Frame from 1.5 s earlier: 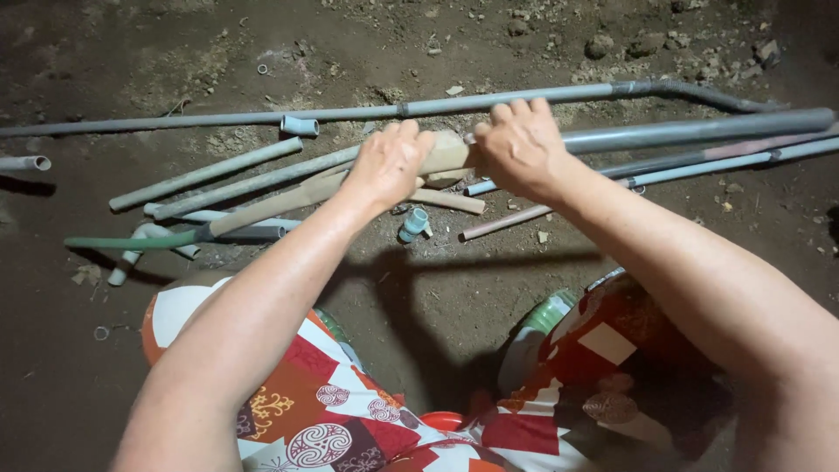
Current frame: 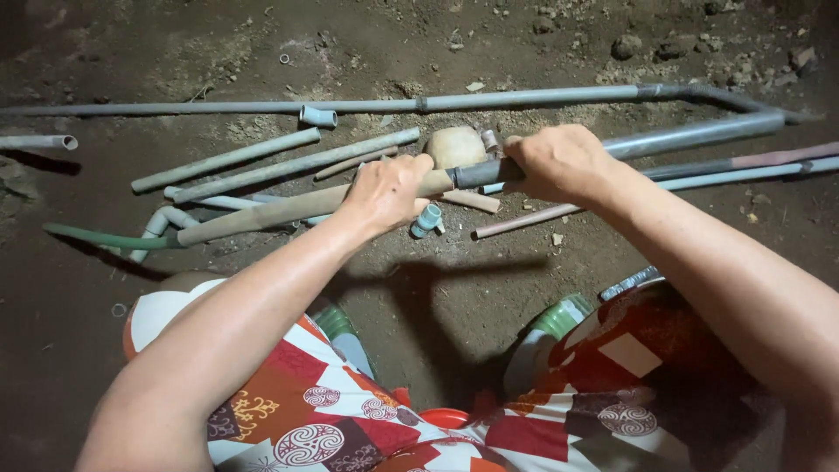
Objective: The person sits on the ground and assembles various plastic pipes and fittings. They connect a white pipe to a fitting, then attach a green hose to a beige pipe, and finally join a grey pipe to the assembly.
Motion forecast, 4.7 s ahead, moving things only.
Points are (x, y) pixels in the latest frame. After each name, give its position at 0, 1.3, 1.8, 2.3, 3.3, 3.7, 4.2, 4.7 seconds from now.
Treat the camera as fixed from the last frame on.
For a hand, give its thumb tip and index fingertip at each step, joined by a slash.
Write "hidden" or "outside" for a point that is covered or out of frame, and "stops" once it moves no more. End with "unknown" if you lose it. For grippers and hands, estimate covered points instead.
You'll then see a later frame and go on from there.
beige and dark grey pipe with green hose: (422, 185) (385, 198) (361, 187) (246, 167) (284, 230) stops
left hand: (424, 201)/(421, 178) (405, 220)/(410, 199) (360, 210)/(372, 194) (251, 195)/(256, 178) (413, 229)/(430, 178) (502, 338)/(529, 293) (496, 326)/(500, 283) (482, 340)/(489, 308)

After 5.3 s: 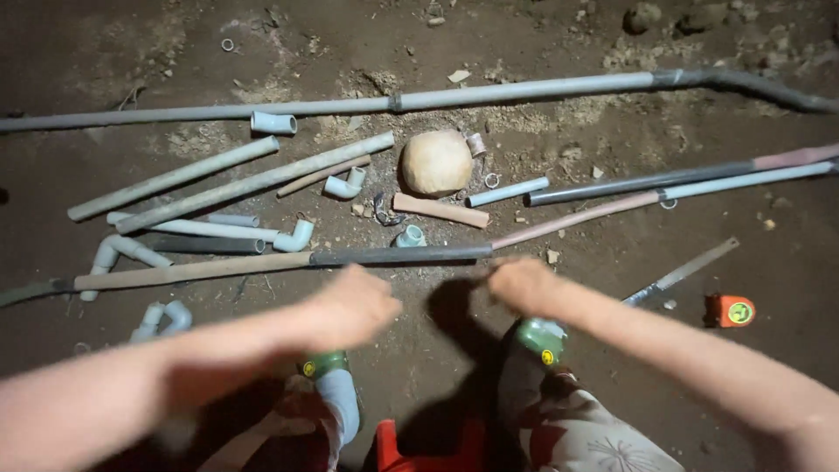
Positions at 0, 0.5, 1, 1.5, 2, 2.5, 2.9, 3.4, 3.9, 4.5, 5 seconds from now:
beige and dark grey pipe with green hose: (249, 265) (249, 265) (241, 265) (215, 243) (212, 244) (209, 261) (218, 271) (220, 264) (208, 270) stops
hacksaw blade with taped handle: (675, 277) (675, 277) (675, 277) (675, 277) (675, 277) (675, 277) (675, 277) (675, 277) (665, 280) (649, 239) (559, 243)
left hand: (379, 312)/(380, 319) (355, 275)/(363, 246) (322, 269)/(319, 252) (282, 242)/(291, 228) (287, 242)/(283, 223) (271, 247)/(286, 243) (310, 269)/(307, 244) (307, 260)/(302, 240) (323, 238)/(323, 226) (309, 211)/(303, 191) (315, 189)/(311, 161)
right hand: (496, 294)/(498, 292) (555, 241)/(559, 234) (537, 234)/(541, 232) (531, 235)/(531, 229) (521, 311)/(468, 264) unknown

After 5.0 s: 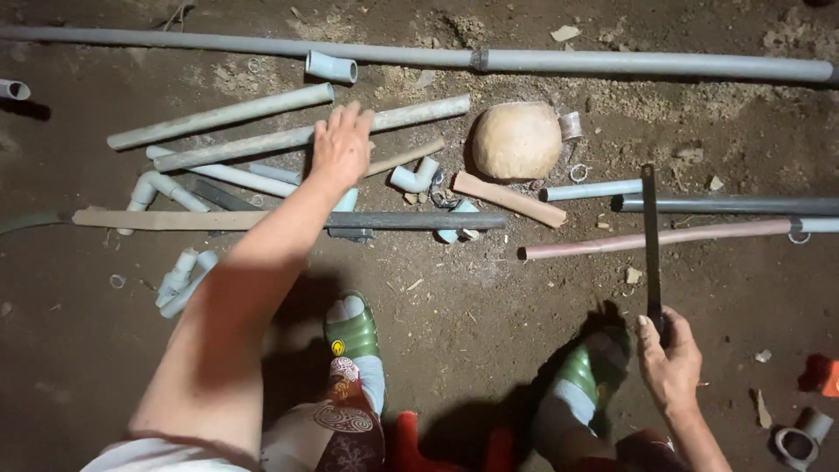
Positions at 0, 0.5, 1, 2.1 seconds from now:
hacksaw blade with taped handle: (652, 262) (633, 264) (642, 272) (636, 203)
longer dusty grey pipe: (312, 134) (314, 161) (368, 149) (395, 144)
left hand: (370, 150)/(371, 116) (353, 158)/(362, 152) (411, 165)/(418, 143) (549, 142)/(544, 114)
right hand: (643, 322)/(654, 311) (633, 326)/(641, 312) (648, 310)/(656, 286) (609, 260)/(609, 229)

